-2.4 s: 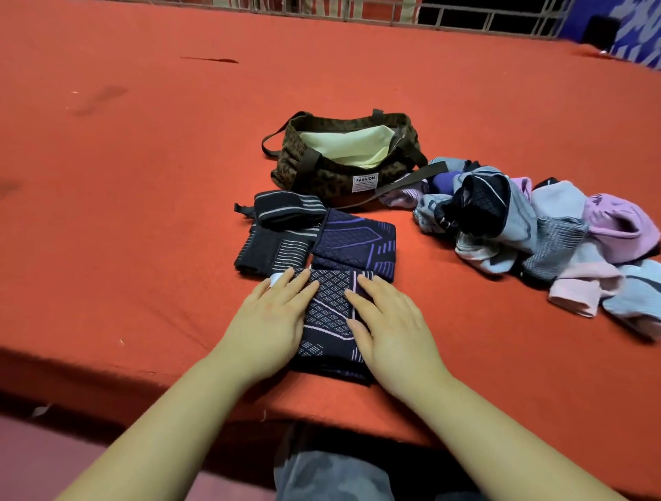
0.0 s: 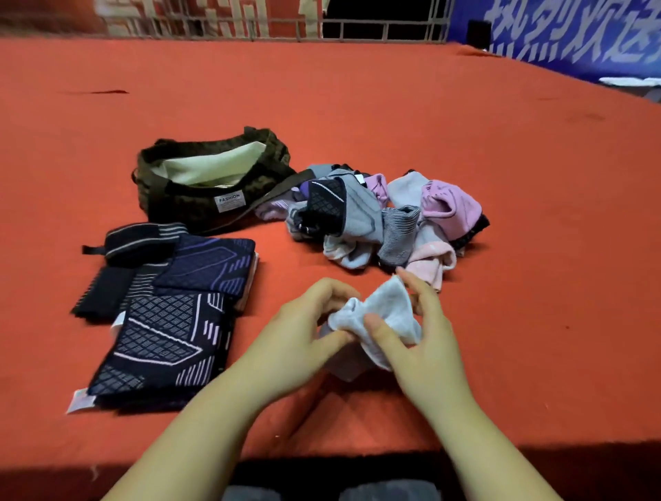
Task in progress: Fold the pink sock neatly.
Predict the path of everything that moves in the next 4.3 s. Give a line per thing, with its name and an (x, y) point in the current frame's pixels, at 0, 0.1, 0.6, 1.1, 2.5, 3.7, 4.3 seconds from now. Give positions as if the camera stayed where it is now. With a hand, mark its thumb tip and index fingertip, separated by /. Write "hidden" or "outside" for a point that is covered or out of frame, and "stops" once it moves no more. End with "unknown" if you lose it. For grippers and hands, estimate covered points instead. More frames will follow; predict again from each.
light gray patterned sock sleeve: (372, 325) (353, 327) (334, 338) (346, 331) (362, 366) (370, 383) (360, 386)
left hand: (355, 333)/(358, 303) (337, 326)/(335, 302) (326, 306)/(346, 323) (277, 299)/(278, 316) (289, 358)/(270, 324) (338, 368)/(340, 337) (292, 373)/(271, 319)
right hand: (360, 320)/(381, 280) (354, 310)/(362, 297) (334, 322)/(344, 330) (403, 297)/(404, 313) (431, 349)/(440, 353) (385, 355)/(386, 319) (380, 362)/(396, 326)

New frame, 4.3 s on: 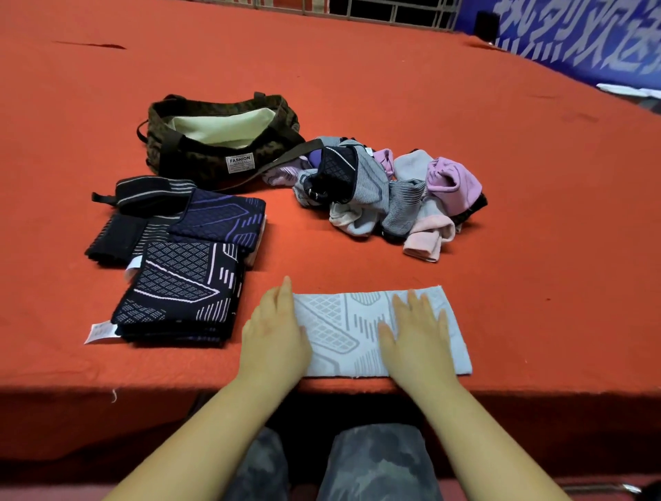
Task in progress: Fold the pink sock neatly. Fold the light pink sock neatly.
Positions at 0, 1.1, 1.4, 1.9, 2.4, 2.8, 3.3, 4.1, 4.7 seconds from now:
light gray patterned sock sleeve: (362, 334) (419, 324) (419, 328) (382, 318) (278, 268) (190, 266) (187, 287) (180, 279) (180, 279)
left hand: (299, 320)/(281, 270) (432, 333)/(421, 294) (429, 345)/(421, 301) (396, 268)/(393, 291) (263, 243)/(272, 250) (153, 242)/(151, 229) (174, 276)/(176, 258) (311, 291)/(310, 253) (421, 240)/(404, 240)
right hand: (380, 316)/(396, 286) (441, 326)/(441, 308) (433, 330)/(450, 320) (382, 297)/(376, 292) (297, 268)/(283, 278) (213, 260)/(226, 243) (198, 285)/(206, 264) (354, 274)/(356, 257) (429, 258)/(440, 253)

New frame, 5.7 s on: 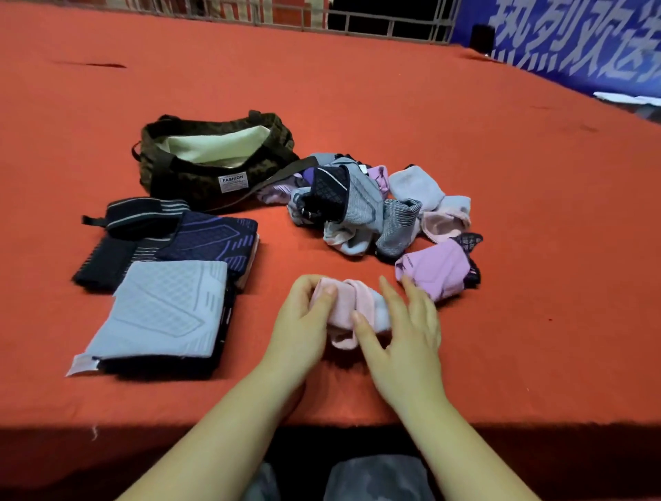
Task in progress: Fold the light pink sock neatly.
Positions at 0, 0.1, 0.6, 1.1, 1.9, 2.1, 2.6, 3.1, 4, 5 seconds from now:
light pink sock sleeve: (351, 310) (342, 313) (342, 316) (341, 306) (361, 275) (376, 277) (366, 327) (354, 345) (351, 368) (369, 360)
left hand: (333, 282)/(337, 290) (324, 284)/(330, 293) (281, 283)/(298, 288) (316, 272)/(323, 281) (252, 232)/(265, 238) (272, 235)/(278, 242) (321, 336)/(307, 285) (292, 291)/(291, 275) (292, 373)/(267, 312) (405, 394)/(388, 341)
right hand: (347, 318)/(368, 300) (331, 322)/(347, 303) (416, 290)/(392, 303) (355, 285)/(343, 275) (489, 279)/(468, 285) (505, 275)/(476, 280) (416, 319)/(438, 303) (428, 332)/(443, 311) (321, 382)/(341, 336) (399, 356)/(406, 359)

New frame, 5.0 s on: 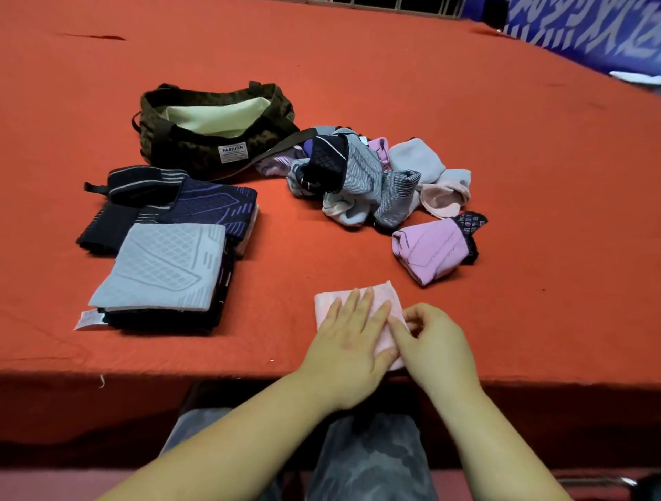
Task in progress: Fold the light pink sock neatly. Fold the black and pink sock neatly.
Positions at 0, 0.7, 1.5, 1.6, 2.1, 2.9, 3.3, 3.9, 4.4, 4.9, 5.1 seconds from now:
light pink sock sleeve: (362, 320) (338, 310) (227, 190) (216, 189) (213, 207) stops
black and pink sock sleeve: (435, 249) (435, 249) (435, 249) (435, 249) (435, 249) (435, 249) (436, 248) (391, 291) (328, 294) (341, 288) (352, 276)
left hand: (394, 350)/(382, 305) (357, 256)/(353, 279) (191, 178)/(200, 179) (181, 179)/(190, 188) (185, 201)/(195, 170) (317, 228)/(334, 196) (431, 256)/(425, 220) (376, 290)/(381, 282) (301, 285)/(320, 273) (321, 246)/(332, 264) (306, 242)/(318, 256)
right hand: (391, 318)/(398, 320) (359, 266)/(337, 279) (250, 192)/(264, 187) (241, 186)/(258, 170) (230, 204)/(232, 184) (344, 245)/(353, 225) (452, 235)/(472, 213) (417, 278)/(417, 305) (335, 268)/(348, 252) (352, 253)/(356, 252) (384, 241)/(384, 245)

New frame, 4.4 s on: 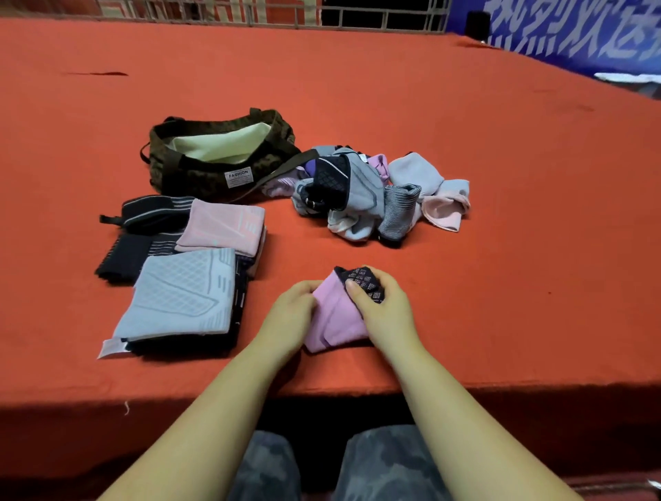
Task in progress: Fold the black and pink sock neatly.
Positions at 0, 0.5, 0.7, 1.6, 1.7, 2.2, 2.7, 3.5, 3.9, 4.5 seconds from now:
black and pink sock sleeve: (342, 309) (355, 302) (365, 291) (381, 275) (379, 272) (367, 254) (370, 301) (359, 295) (359, 295) (374, 267)
left hand: (316, 302)/(333, 289) (334, 263)/(345, 280) (318, 260)/(331, 273) (293, 257)/(299, 253) (286, 250)/(293, 251) (253, 223)/(266, 218) (316, 263)/(289, 248) (325, 280)/(326, 269) (340, 287)/(327, 296) (301, 222)/(312, 245)
right hand: (347, 284)/(358, 268) (364, 269)/(367, 267) (393, 256)/(394, 259) (450, 265)/(452, 272) (451, 262)/(453, 269) (458, 257)/(454, 267) (407, 290)/(432, 276) (365, 304)/(369, 292) (371, 296)/(371, 293) (430, 262)/(425, 273)

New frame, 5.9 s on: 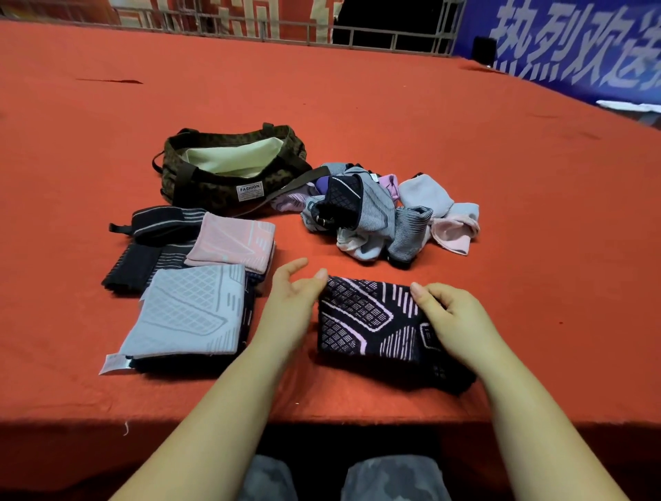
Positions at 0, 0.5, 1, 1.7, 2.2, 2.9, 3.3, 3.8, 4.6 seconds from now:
black and pink sock sleeve: (387, 325) (392, 364) (377, 354) (373, 338) (394, 319) (348, 336) (360, 326) (363, 331) (368, 339)
left hand: (325, 274)/(311, 259) (337, 285)/(332, 266) (336, 308)/(336, 305) (361, 241)/(354, 240) (331, 248)/(317, 204) (332, 214)/(356, 224) (308, 239)/(321, 254) (356, 320)/(336, 279) (350, 436)/(356, 371)
right hand: (409, 285)/(425, 317) (369, 329)/(377, 326) (349, 321)/(363, 326) (345, 261)/(363, 264) (407, 239)/(412, 241) (435, 214)/(409, 223) (382, 305)/(371, 310) (371, 318)/(380, 286) (392, 420)/(394, 339)

